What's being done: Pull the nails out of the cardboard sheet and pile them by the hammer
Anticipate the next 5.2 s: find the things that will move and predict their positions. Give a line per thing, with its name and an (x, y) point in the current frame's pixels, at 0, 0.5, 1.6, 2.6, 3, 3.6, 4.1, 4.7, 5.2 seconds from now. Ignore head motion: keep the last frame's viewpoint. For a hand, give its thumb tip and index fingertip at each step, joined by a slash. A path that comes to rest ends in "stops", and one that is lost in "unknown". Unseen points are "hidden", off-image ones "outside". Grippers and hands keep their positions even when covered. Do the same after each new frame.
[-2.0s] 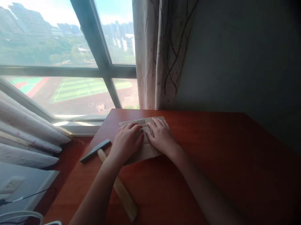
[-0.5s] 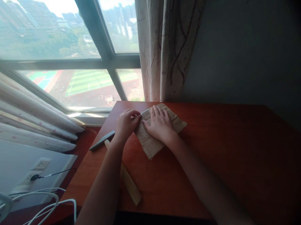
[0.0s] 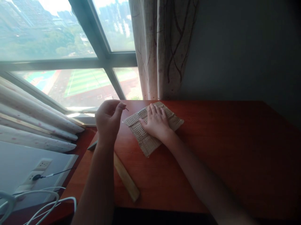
metal nail: (127, 109) (126, 146) (126, 150) stops
metal nail: hidden hidden (140, 114) (126, 144) (125, 148) stops
left hand: (123, 106)/(122, 106) (127, 146)/(128, 147) (139, 113)/(140, 114) (129, 142)/(127, 143) (119, 132)/(118, 129) (140, 114)/(139, 114) (136, 109)/(136, 109) (135, 109)/(135, 109) (138, 114)/(139, 113)

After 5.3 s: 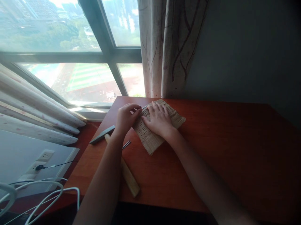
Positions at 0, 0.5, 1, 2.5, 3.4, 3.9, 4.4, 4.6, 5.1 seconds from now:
metal nail: (142, 110) (130, 106) (125, 126) (127, 144) hidden hidden hidden hidden hidden
left hand: (141, 110)/(141, 110) (128, 102)/(129, 101) (124, 126)/(124, 124) (142, 111)/(141, 113) (141, 111)/(142, 111) (140, 109)/(141, 109) stops

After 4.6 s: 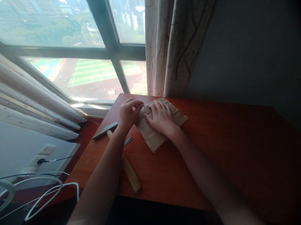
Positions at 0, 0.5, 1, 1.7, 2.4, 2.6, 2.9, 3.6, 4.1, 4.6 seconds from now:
metal nail: (145, 106) (145, 107) (134, 99) (127, 136) (127, 139) stops
metal nail: hidden hidden hidden hidden hidden hidden hidden (150, 105) (147, 99) (129, 129)
left hand: (142, 105)/(143, 105) (142, 105)/(143, 105) (130, 97)/(130, 97) (127, 134)/(126, 134) (127, 134)/(127, 134) (127, 127)/(127, 127) (138, 111)/(138, 110) (145, 103)/(145, 103) (141, 95)/(139, 95) (127, 130)/(124, 129)

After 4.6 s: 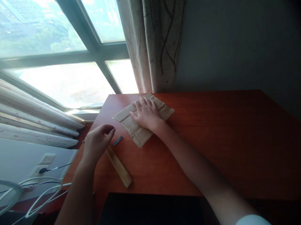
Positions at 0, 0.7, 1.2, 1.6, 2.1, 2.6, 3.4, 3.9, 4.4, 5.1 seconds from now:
metal nail: (115, 130) (115, 137) (115, 139) (115, 139) (115, 139) (115, 139) hidden hidden hidden hidden
metal nail: hidden hidden hidden hidden (132, 105) (123, 93) (117, 136) (117, 136) (115, 139) hidden
left hand: (114, 131)/(112, 130) (117, 136)/(116, 135) (113, 123)/(113, 120) (130, 107)/(130, 106) (131, 104)/(132, 104) (120, 91)/(119, 91) (116, 136)/(115, 136) (116, 135)/(115, 135) (111, 118)/(111, 117) (132, 102)/(132, 104)

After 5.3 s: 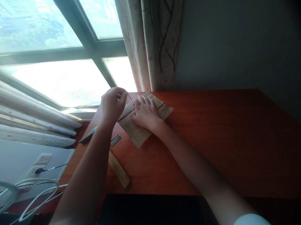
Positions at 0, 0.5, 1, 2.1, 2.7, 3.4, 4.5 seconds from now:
metal nail: (130, 97) (107, 121) (114, 134) (114, 136) (114, 136) hidden hidden
metal nail: hidden hidden hidden (134, 104) (109, 101) (116, 133) (104, 140)
left hand: (126, 94)/(126, 95) (106, 123)/(104, 121) (112, 134)/(112, 133) (131, 102)/(133, 103) (105, 96)/(105, 96) (114, 133)/(115, 132) (101, 135)/(101, 134)

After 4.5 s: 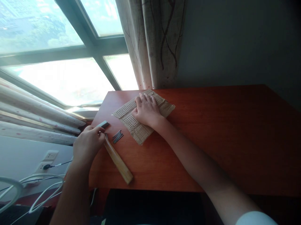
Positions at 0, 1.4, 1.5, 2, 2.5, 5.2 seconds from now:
wooden-handled hammer: (113, 154) (108, 158) (108, 158) (107, 156) stops
metal nail: (106, 135) (106, 135) (106, 135) (108, 134) (117, 131) (114, 134)
left hand: (104, 132)/(104, 131) (105, 133)/(103, 131) (105, 133)/(103, 133) (107, 133)/(106, 134) (117, 127)/(117, 128) (173, 115)/(177, 117)
right hand: (136, 108)/(137, 101) (135, 108)/(136, 102) (136, 108)/(136, 101) (136, 108)/(136, 101) (136, 108)/(136, 102) (163, 121)/(162, 119)

